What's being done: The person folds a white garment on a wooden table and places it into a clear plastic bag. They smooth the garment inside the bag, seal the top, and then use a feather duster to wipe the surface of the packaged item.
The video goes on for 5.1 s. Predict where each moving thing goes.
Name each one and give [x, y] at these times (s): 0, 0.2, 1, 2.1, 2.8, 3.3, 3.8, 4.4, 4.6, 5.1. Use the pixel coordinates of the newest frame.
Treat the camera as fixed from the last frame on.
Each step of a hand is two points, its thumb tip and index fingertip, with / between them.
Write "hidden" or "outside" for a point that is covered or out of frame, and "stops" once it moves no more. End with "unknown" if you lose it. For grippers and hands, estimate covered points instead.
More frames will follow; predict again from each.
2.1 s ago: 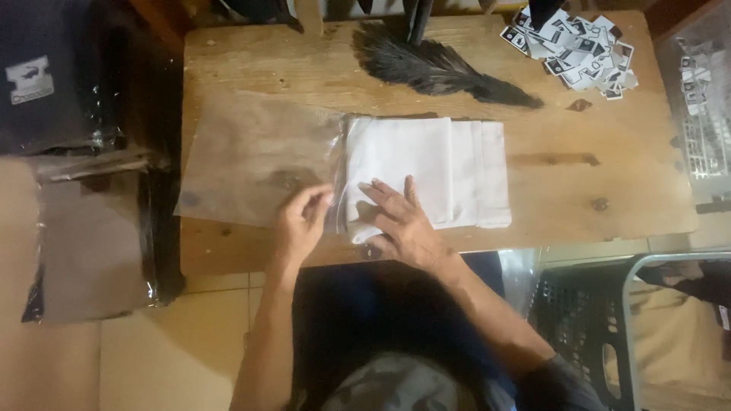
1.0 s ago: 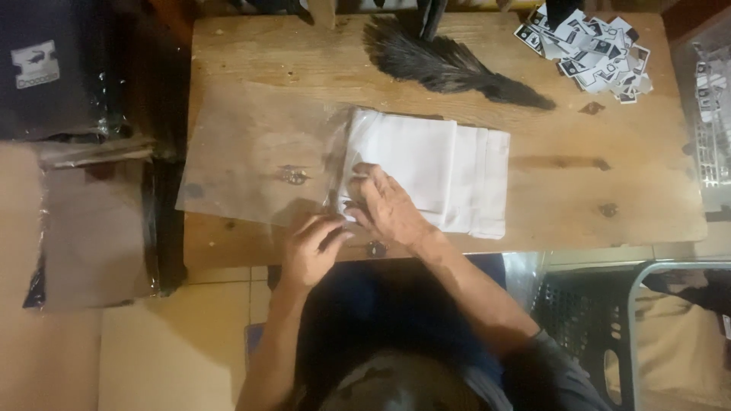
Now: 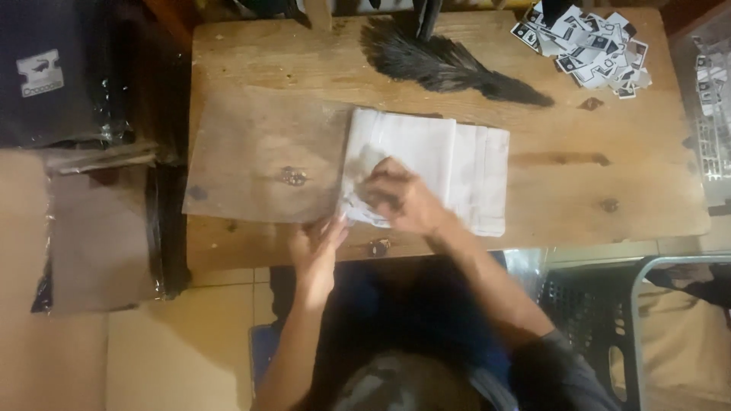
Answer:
folded white garment: [425, 175] [425, 167] [394, 175] [398, 172] [392, 167] [371, 159] [375, 163] [386, 163] [388, 161] [350, 141]
clear plastic bag: [271, 158] [274, 146] [267, 132] [291, 119] [295, 128] [287, 141] [289, 139] [318, 116] [321, 116] [303, 123]
left hand: [345, 215]/[328, 211] [348, 196]/[317, 192] [334, 187]/[320, 181] [347, 190]/[331, 186] [350, 186]/[326, 178] [353, 186]/[328, 172] [344, 189]/[324, 177] [356, 189]/[346, 177] [359, 190]/[344, 174] [362, 195]/[338, 169]
right hand: [368, 205]/[368, 191] [416, 160]/[432, 131] [381, 130]/[400, 112] [377, 117]/[387, 113] [460, 203]/[480, 174] [436, 155]/[454, 128] [379, 128]/[384, 107] [464, 168]/[490, 147] [453, 194]/[484, 163] [416, 162]/[442, 132]

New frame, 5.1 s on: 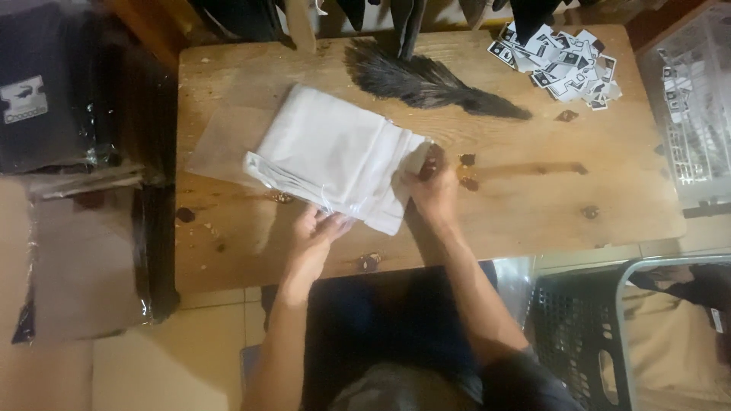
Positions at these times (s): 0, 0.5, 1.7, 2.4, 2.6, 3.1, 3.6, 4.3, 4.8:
folded white garment: [338, 158] [305, 147] [341, 172] [345, 176] [346, 178] [325, 151] [324, 157] [346, 163] [344, 167]
clear plastic bag: [291, 142] [279, 141] [327, 169] [339, 169] [341, 172] [324, 149] [322, 156] [349, 168] [346, 173]
left hand: [351, 210]/[327, 185] [346, 213]/[333, 195] [252, 201]/[221, 191] [296, 207]/[263, 193] [355, 271]/[320, 239] [316, 236]/[311, 227] [310, 242]/[302, 247] [349, 267]/[357, 256] [303, 166]/[301, 145]
right hand: [403, 176]/[427, 146] [376, 161]/[390, 154] [411, 164]/[403, 168] [433, 216]/[450, 198] [417, 212]/[414, 186] [405, 188]/[407, 182] [394, 211]/[388, 193] [452, 200]/[431, 193] [392, 146]/[394, 117]

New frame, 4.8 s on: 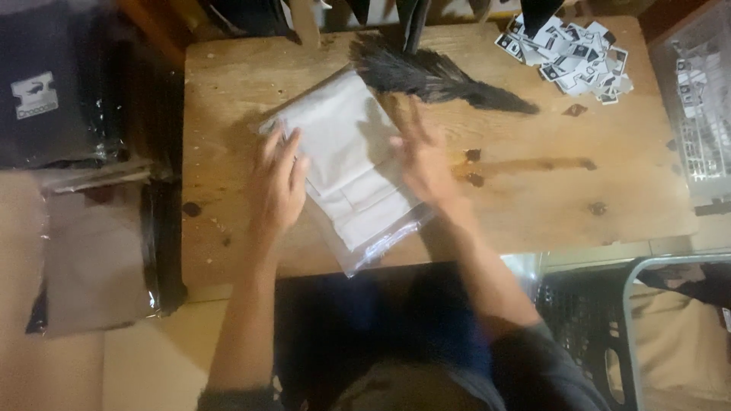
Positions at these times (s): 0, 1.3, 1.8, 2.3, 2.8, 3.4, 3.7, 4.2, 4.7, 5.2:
folded white garment: [345, 160] [355, 162] [366, 173] [365, 176] [364, 175] [366, 174] [364, 180] stops
clear plastic bag: [347, 166] [358, 165] [370, 174] [369, 179] [371, 179] [369, 176] [368, 180] stops
left hand: [304, 159]/[301, 138] [336, 182]/[295, 143] [367, 193]/[342, 145] [369, 197]/[342, 146] [374, 205]/[360, 151] [383, 174]/[357, 126] [350, 201]/[316, 146] [358, 215]/[316, 146] [353, 210]/[315, 147] [301, 173]/[293, 141]
right hand: [393, 139]/[395, 110] [359, 180]/[358, 147] [374, 163]/[387, 127] [452, 150]/[457, 126] [458, 130]/[463, 110] [374, 154]/[408, 118] [377, 158]/[408, 120] [373, 181]/[391, 144] [427, 148]/[456, 120] [389, 164]/[403, 126]

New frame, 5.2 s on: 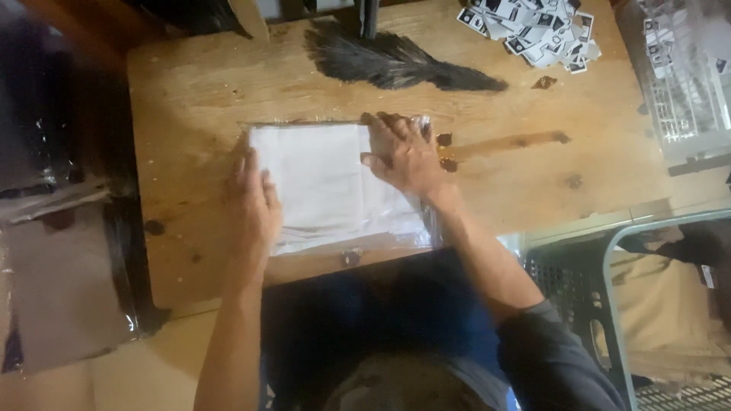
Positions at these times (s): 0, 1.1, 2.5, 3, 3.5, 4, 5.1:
folded white garment: [337, 185] [357, 165] [325, 132] [319, 145] stops
clear plastic bag: [342, 185] [361, 166] [325, 136] [320, 151] stops
black feather duster: [397, 63] [397, 63] [397, 63] [397, 63] [397, 63] [415, 64] [472, 64]
left hand: [270, 179]/[256, 146] [330, 186]/[306, 145] [312, 213]/[282, 191] [292, 224]/[270, 196] [334, 195]/[320, 151] [294, 219]/[239, 184] [287, 233]/[248, 191]
right hand: [362, 160]/[373, 118] [344, 173]/[346, 128] [374, 206]/[379, 166] [393, 200]/[405, 181] [325, 133]/[331, 95] [450, 94]/[451, 70] [492, 116]/[489, 87]

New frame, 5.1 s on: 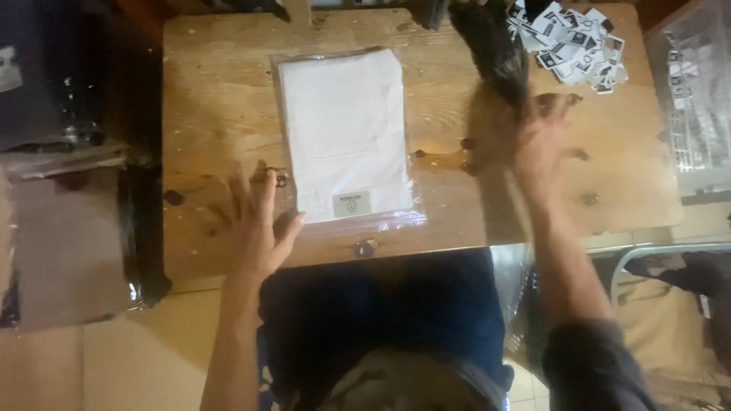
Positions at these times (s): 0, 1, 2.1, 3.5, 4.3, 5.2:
black feather duster: [507, 69] [521, 90] stops
left hand: [306, 215]/[273, 169] [402, 212]/[392, 166] [356, 227]/[313, 168] stops
right hand: [516, 124]/[516, 95] [415, 210]/[414, 195] [401, 217]/[417, 186] [398, 215]/[405, 193] [384, 218]/[408, 187] [426, 215]/[441, 199]

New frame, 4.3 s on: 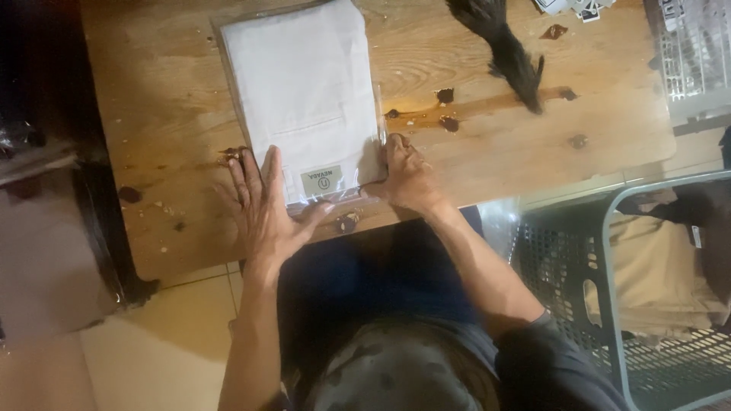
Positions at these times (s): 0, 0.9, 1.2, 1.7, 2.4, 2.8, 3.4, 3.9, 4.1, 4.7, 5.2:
left hand: [337, 205]/[273, 146] [335, 208]/[274, 146] [334, 212]/[287, 154] [328, 207]/[280, 151] [325, 204]/[280, 152] [320, 205]/[283, 157] [288, 210]/[282, 196] [271, 206]/[249, 185] [268, 206]/[246, 185] [294, 215]/[270, 190] [293, 215]/[270, 190]
right hand: [365, 192]/[387, 156] [410, 183]/[423, 164] [402, 184]/[418, 167] [395, 191]/[395, 186] [380, 190]/[384, 178] [374, 193]/[384, 181] [386, 205]/[384, 206] [387, 210]/[377, 207] [386, 213]/[375, 205] [400, 203]/[405, 193] [401, 202]/[406, 195]

